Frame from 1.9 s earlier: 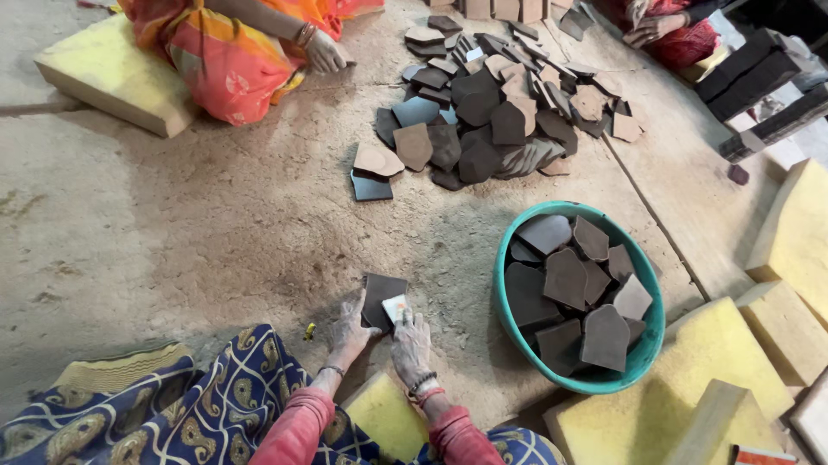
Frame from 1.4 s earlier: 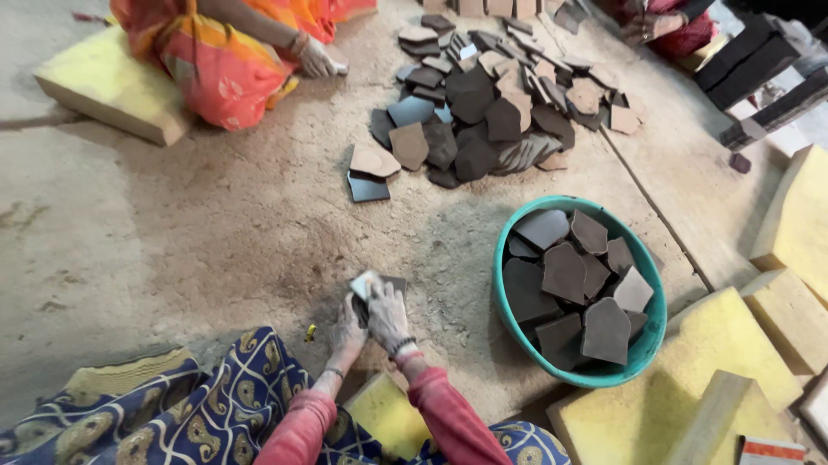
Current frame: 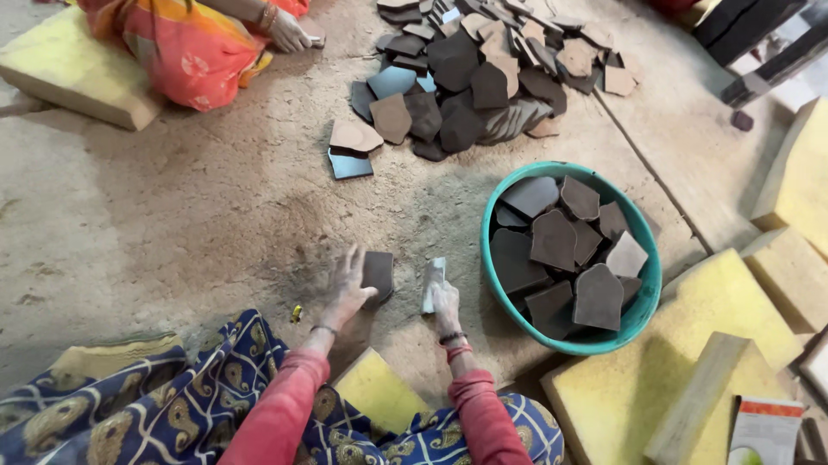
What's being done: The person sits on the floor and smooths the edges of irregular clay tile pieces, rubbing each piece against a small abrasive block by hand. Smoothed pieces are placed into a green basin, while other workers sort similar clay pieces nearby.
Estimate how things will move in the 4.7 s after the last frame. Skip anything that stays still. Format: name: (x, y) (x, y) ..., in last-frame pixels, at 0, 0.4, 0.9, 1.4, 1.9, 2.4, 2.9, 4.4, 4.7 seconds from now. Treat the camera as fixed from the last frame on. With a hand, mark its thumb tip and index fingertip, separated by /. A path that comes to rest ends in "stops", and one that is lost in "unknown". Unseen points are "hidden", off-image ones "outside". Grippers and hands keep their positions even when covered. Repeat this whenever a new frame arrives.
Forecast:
dark brown clay tile: (375, 276) (367, 288) (357, 280) (363, 286) (369, 274) (362, 284) (368, 288) (364, 263) (391, 287)
small abrasive block: (435, 283) (427, 270) (426, 262) (381, 286) (351, 282) (371, 263) (384, 265) (443, 267) (436, 262)
left hand: (377, 288)/(362, 243) (371, 297)/(348, 250) (350, 280)/(339, 273) (364, 297)/(348, 293) (367, 289)/(343, 274) (368, 291)/(354, 286) (348, 288)/(354, 283) (357, 266)/(349, 257) (375, 294)/(377, 280)
right hand: (432, 272)/(428, 279) (420, 270)/(423, 276) (428, 269)/(429, 261) (388, 308)/(389, 287) (364, 303)/(356, 279) (378, 284)/(377, 267) (392, 285)/(388, 270) (446, 269)/(444, 267) (437, 265)/(437, 267)

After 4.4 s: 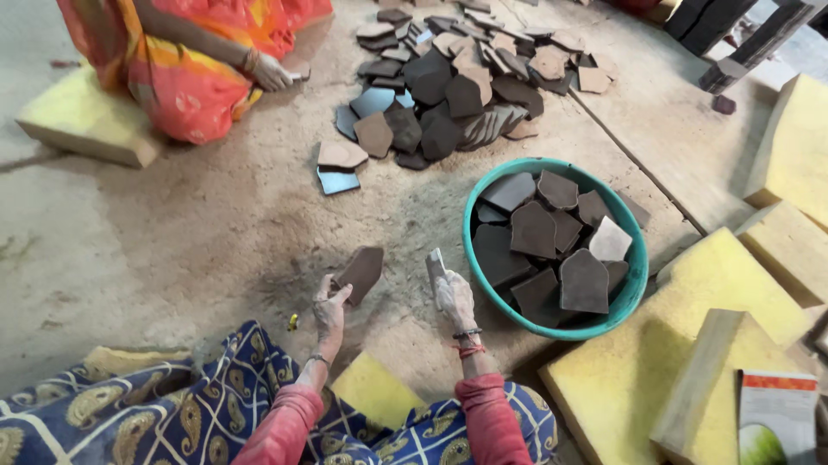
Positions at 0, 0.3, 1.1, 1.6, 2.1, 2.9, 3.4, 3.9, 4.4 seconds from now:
dark brown clay tile: (358, 275) (386, 297) (394, 297) (384, 294) (381, 301) (390, 313) (383, 307) stops
small abrasive block: (437, 274) (430, 270) (409, 278) (420, 271) (400, 282) (398, 287) (388, 285) (383, 291) (390, 292)
left hand: (352, 279)/(344, 271) (371, 305)/(372, 291) (388, 305)/(382, 297) (381, 304)/(385, 285) (381, 303)/(386, 287) (391, 304)/(392, 306) (389, 300)/(391, 299) stops
right hand: (439, 275)/(439, 275) (431, 273)/(432, 275) (407, 296)/(406, 254) (417, 271)/(417, 272) (400, 285)/(401, 293) (396, 294)/(413, 288) (392, 290)/(398, 291) (384, 294)/(390, 293) (391, 296)/(401, 296)

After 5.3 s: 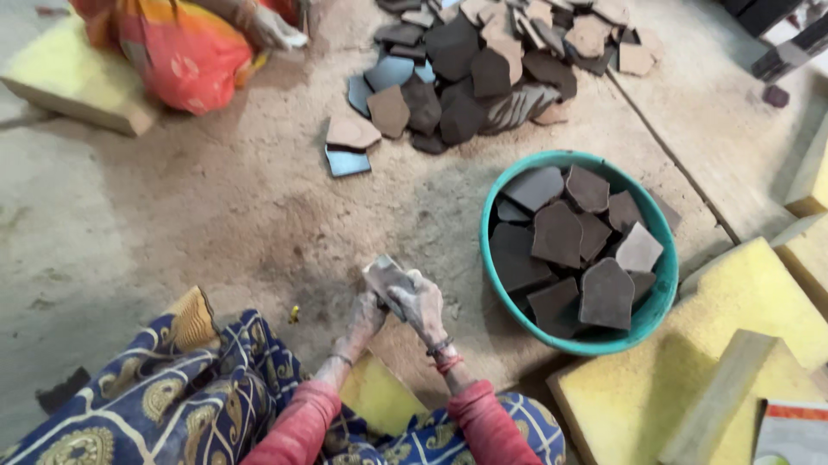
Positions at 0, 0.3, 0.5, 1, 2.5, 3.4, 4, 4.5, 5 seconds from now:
dark brown clay tile: (382, 301) (389, 300) (379, 305) (385, 298) (399, 296) (394, 288) (391, 289) (389, 292) (385, 296)
small abrasive block: (389, 284) (413, 274) (391, 290) (407, 280) (406, 269) (408, 272) (451, 279) (413, 279) (407, 289)
left hand: (390, 294)/(389, 291) (391, 301)/(400, 287) (386, 302)/(386, 301) (385, 298)/(395, 286) (392, 297)/(404, 286) (387, 293)/(406, 279) (379, 297)/(398, 283) stops
right hand: (394, 285)/(406, 280) (412, 279)/(424, 276) (394, 291)/(404, 292) (409, 281)/(419, 282) (407, 280)/(413, 274) (412, 283)/(418, 279) (448, 289)/(457, 285) (413, 293)/(420, 284) (404, 297)/(413, 289)

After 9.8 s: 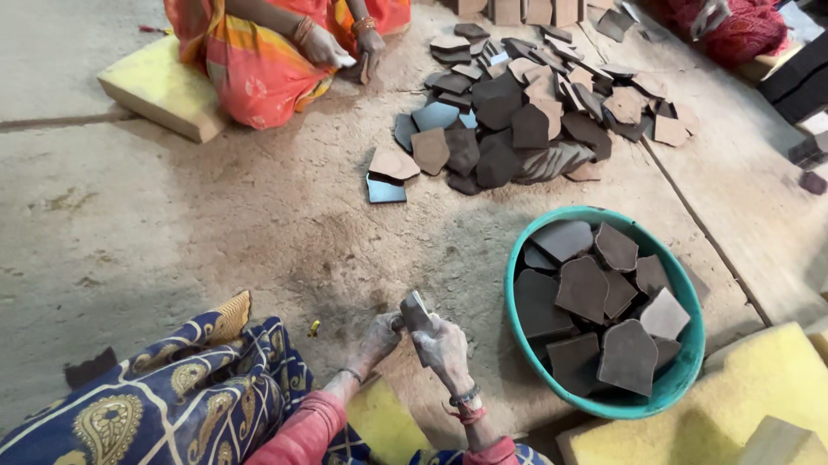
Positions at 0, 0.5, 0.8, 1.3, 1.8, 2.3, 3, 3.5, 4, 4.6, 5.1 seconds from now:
small abrasive block: (418, 322) (434, 326) (452, 317) (423, 309) (431, 317) (432, 324) (425, 317) (431, 315) (432, 313) (425, 309) (442, 311)
left hand: (404, 325)/(420, 316) (397, 324)/(415, 306) (399, 331)/(415, 316) (402, 334)/(416, 324) (390, 329)/(391, 312) (395, 343)/(398, 331) (396, 336)/(406, 324) (403, 331)/(410, 320) stops
right hand: (416, 331)/(425, 328) (433, 341)/(438, 334) (446, 324)/(454, 317) (419, 317)/(428, 317) (424, 320)/(425, 316) (426, 332)/(434, 328) (420, 325)/(429, 321) (427, 320)/(435, 315) (427, 318)/(434, 312) (422, 317)/(428, 315) (436, 316)/(442, 308)

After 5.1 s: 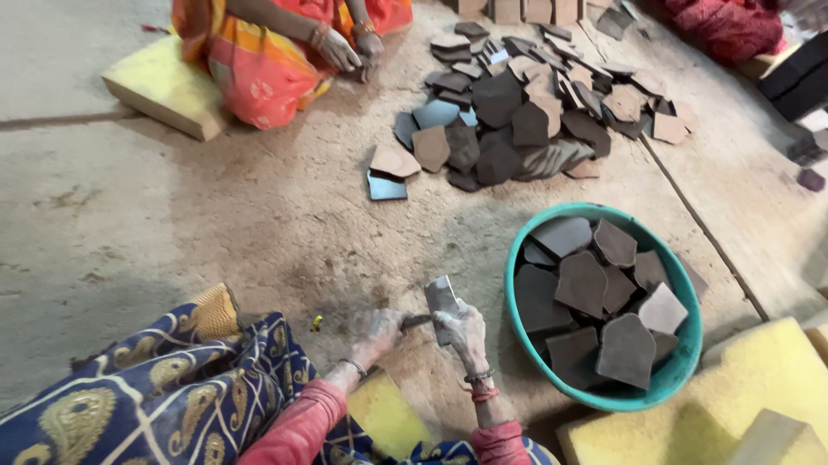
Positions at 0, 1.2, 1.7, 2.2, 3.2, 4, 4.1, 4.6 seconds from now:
small abrasive block: (444, 309) (429, 327) (428, 324) (449, 316) (433, 314) (431, 319) (430, 309) (454, 315)
left hand: (403, 327)/(410, 312) (400, 337)/(405, 327) (400, 334)/(407, 328) (393, 329)/(399, 327) (394, 329)/(403, 329) (394, 330)/(403, 328) (393, 329)/(400, 329) (390, 328)/(397, 326)
right hand: (438, 313)/(444, 305) (425, 333)/(432, 330) (423, 332)/(430, 328) (439, 323)/(449, 322) (425, 319)/(436, 316) (428, 325)/(433, 320) (425, 316)/(434, 311) (449, 323)/(460, 321)

